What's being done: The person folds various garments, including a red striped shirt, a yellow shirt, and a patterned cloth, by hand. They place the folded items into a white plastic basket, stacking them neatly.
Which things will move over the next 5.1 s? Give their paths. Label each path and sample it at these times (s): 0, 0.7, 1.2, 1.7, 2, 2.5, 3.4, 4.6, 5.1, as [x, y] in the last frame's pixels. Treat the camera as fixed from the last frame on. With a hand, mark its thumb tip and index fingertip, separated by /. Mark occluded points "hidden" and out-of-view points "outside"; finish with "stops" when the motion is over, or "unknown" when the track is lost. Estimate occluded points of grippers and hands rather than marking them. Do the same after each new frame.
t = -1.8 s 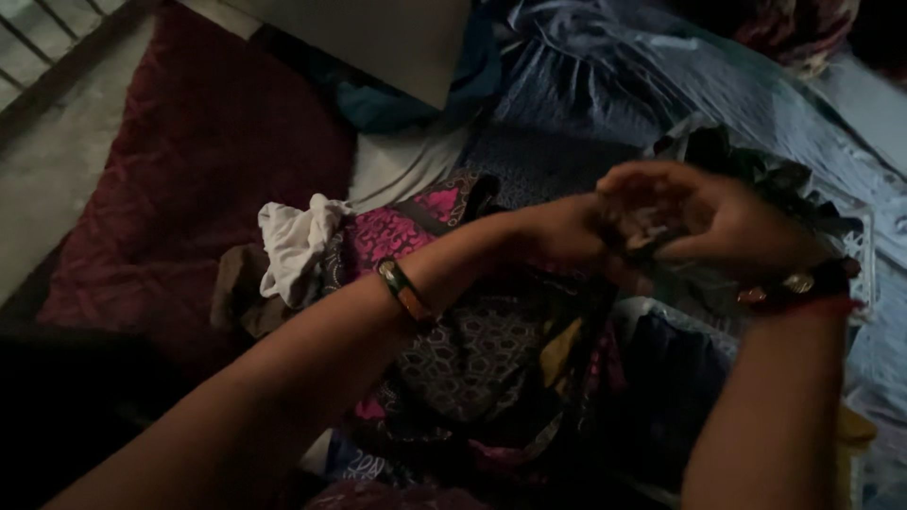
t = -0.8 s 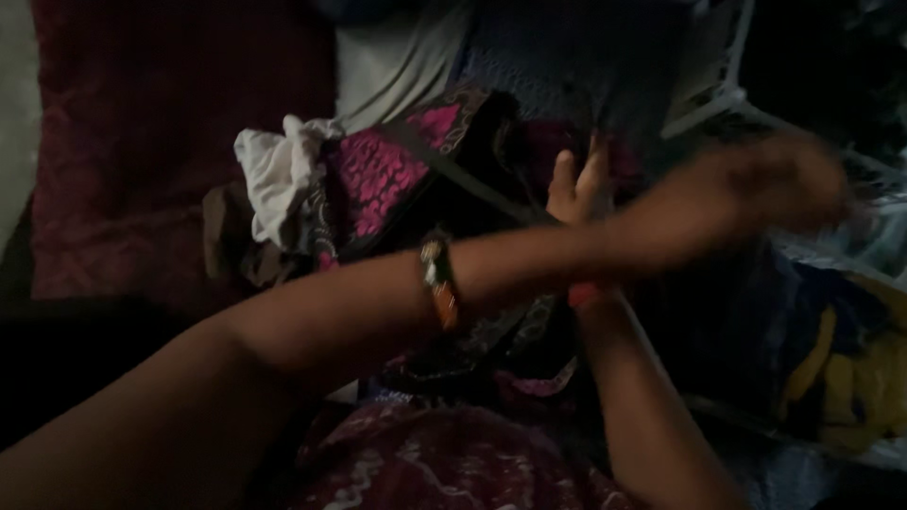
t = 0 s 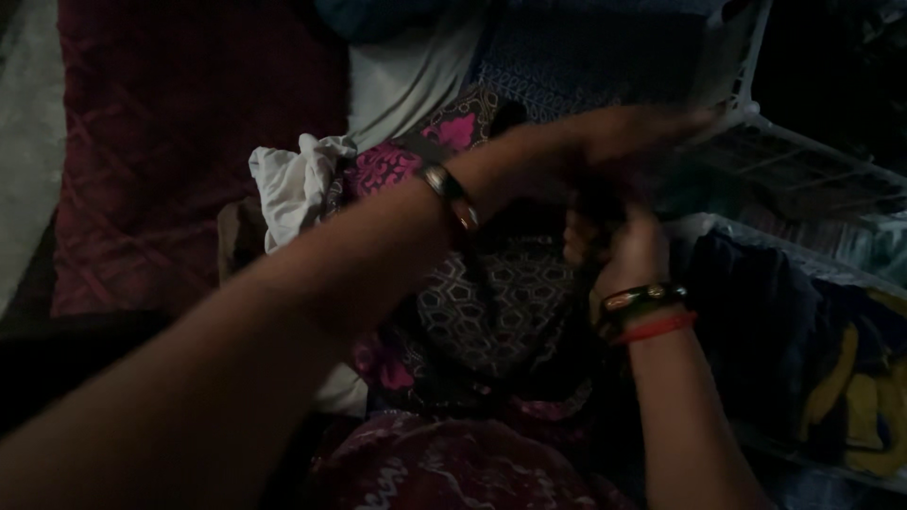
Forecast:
pink and black patterned cloth bundle: [475, 269] [481, 279] [508, 256] [506, 222] [500, 230] [487, 233] [486, 233] [482, 245] [488, 249]
left hand: [688, 161]/[718, 132] [624, 179]/[638, 156] [551, 87]/[562, 116] [691, 40]/[692, 72] [491, 60]/[504, 68] [578, 75]/[573, 132] [557, 138]/[566, 206] [500, 150]/[501, 122] [464, 291]/[459, 279]
right hand: [627, 181]/[589, 201] [631, 198]/[624, 194] [519, 312]/[531, 332] [532, 270]/[525, 302] [501, 311]/[504, 341] [538, 212]/[544, 217] [553, 204]/[543, 216] [513, 297]/[498, 283] [561, 318]/[564, 292]

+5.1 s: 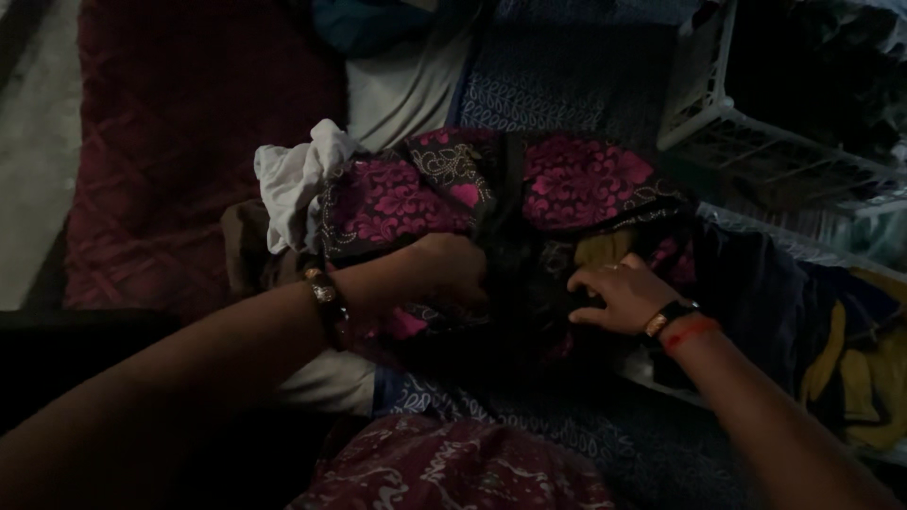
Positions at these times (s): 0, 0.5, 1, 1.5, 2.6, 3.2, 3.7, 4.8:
pink and black patterned cloth bundle: [503, 255] [520, 245] [499, 231] [512, 237] [506, 250] stops
white garment: [298, 178] [298, 178] [298, 178] [298, 178] [318, 116] [739, 184] [900, 310] [744, 359]
left hand: [481, 298]/[474, 286] [472, 233]/[472, 227] [439, 224]/[457, 210] [469, 216]/[476, 186] [273, 103]/[293, 88] [687, 243]/[736, 143] [808, 332]/[899, 278] [687, 395]/[723, 360]
right hand: [578, 320]/[578, 293] [636, 229]/[634, 226] [591, 230]/[598, 230] [578, 200]/[595, 207] [356, 105]/[380, 94] [790, 216]/[762, 190] [850, 334]/[841, 310] [746, 420]/[745, 400]

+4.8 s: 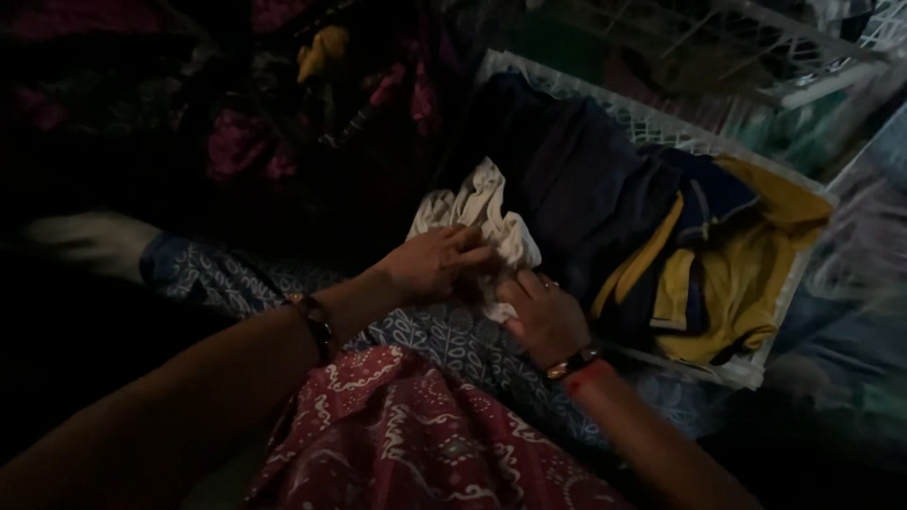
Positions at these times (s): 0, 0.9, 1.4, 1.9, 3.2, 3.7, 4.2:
brown garment: outside outside outside outside outside [490, 164] [679, 228]
left hand: [460, 283]/[497, 248] [452, 265]/[454, 256] [457, 216]/[479, 198] outside outside [502, 59]/[506, 97] [645, 194]/[643, 156]
right hand: [512, 315]/[507, 291] [516, 280]/[506, 253] [494, 205]/[502, 190] outside outside [579, 173]/[572, 148] [700, 207]/[722, 203]

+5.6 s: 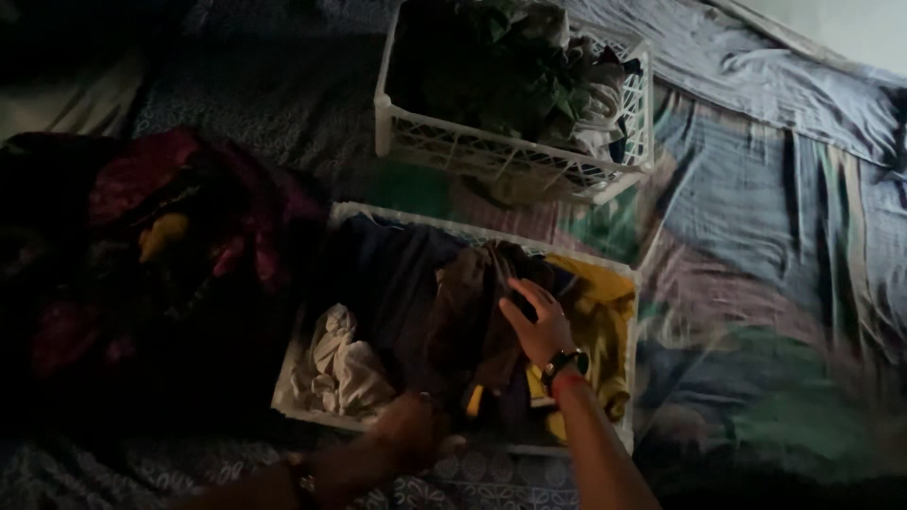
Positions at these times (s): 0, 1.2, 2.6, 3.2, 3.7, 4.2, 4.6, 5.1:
brown garment: [475, 319] [504, 302] [471, 282] [471, 282] [471, 282] [471, 282] [468, 284] [448, 275]
white plastic buckle with cord: hidden hidden [481, 367] [485, 330] [475, 346] [489, 341] [489, 350] [494, 354]
left hand: [462, 438]/[441, 432] [479, 398]/[460, 397] [461, 373]/[464, 336] [477, 334]/[470, 331] [446, 352]/[447, 340] [442, 333]/[441, 332] [450, 359]/[447, 347] [449, 350]/[448, 345]
right hand: [503, 306]/[511, 279] [511, 401]/[513, 385] [509, 376]/[501, 333] [503, 219]/[500, 213] [490, 197]/[490, 195] [474, 215]/[489, 225] [512, 189]/[502, 207] [519, 171]/[513, 181]

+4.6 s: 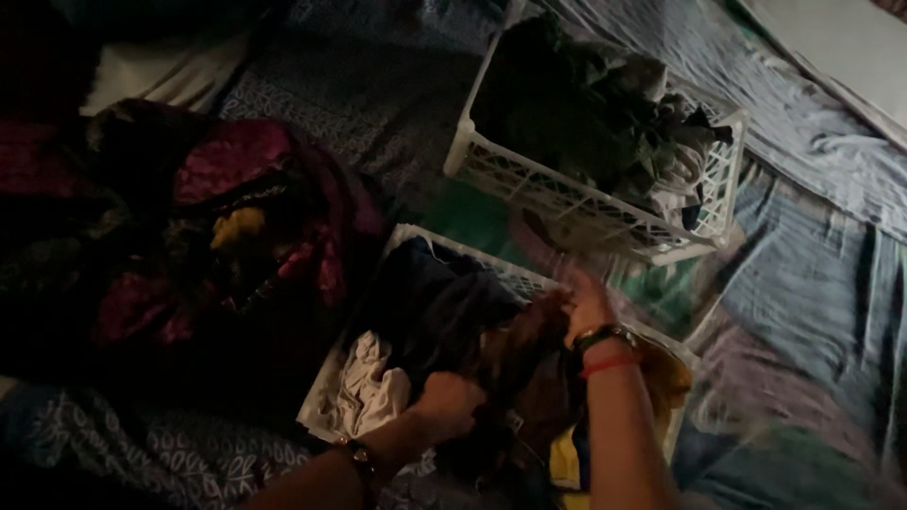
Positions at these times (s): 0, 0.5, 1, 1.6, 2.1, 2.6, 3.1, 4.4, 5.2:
brown garment: [524, 366] [532, 378] [497, 442] stops
white plastic buckle with cord: [513, 421] [512, 421] [527, 425] [524, 376] [514, 380] [512, 373] [509, 371] [511, 383] [509, 381]
white plastic buckle with cord: hidden [588, 273] [537, 336] [528, 360] [528, 368] [525, 364] [521, 356] [517, 367] [516, 367]
left hand: [472, 420]/[471, 406] [468, 405]/[467, 400] [508, 423]/[506, 411] [510, 364]/[513, 367] [498, 378]/[502, 371] [508, 373]/[503, 369] [507, 372]/[504, 378] [498, 381]/[494, 376] [500, 383]/[495, 377]
right hand: [574, 268]/[558, 281] [593, 260]/[581, 265] [547, 332]/[538, 337] [528, 354]/[527, 363] [523, 359]/[525, 368] [521, 356]/[524, 352] [515, 352]/[516, 354] [523, 367]/[519, 361] [521, 368]/[521, 362]

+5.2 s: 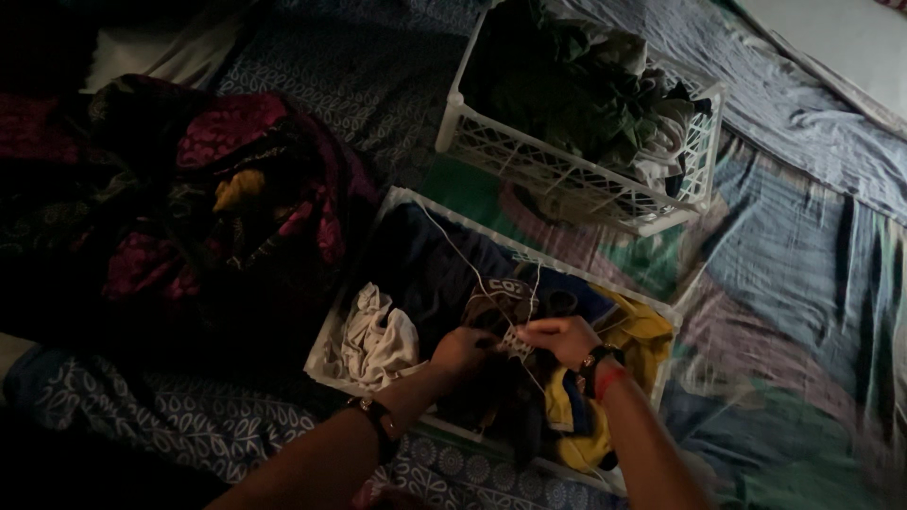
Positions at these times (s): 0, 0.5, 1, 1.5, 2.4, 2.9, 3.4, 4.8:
white plastic buckle with cord: [510, 348] [515, 349] [510, 350] [509, 350] [510, 356] hidden hidden [520, 371]
white plastic buckle with cord: [517, 334] [518, 329] [514, 330] [508, 333] [513, 338] [520, 333] [532, 327] [525, 353]
left hand: [501, 350]/[496, 345] [501, 348]/[501, 348] [496, 355]/[496, 352] [495, 353]/[490, 349] [481, 358]/[486, 346] [513, 336]/[490, 346] [529, 327]/[509, 339] [514, 349]/[508, 340]
right hand: [522, 334]/[522, 330] [527, 326]/[533, 321] [522, 327]/[528, 323] [517, 331]/[521, 328] [523, 340]/[523, 333] [531, 341]/[532, 332] [543, 350]/[552, 326] [522, 372]/[520, 369]

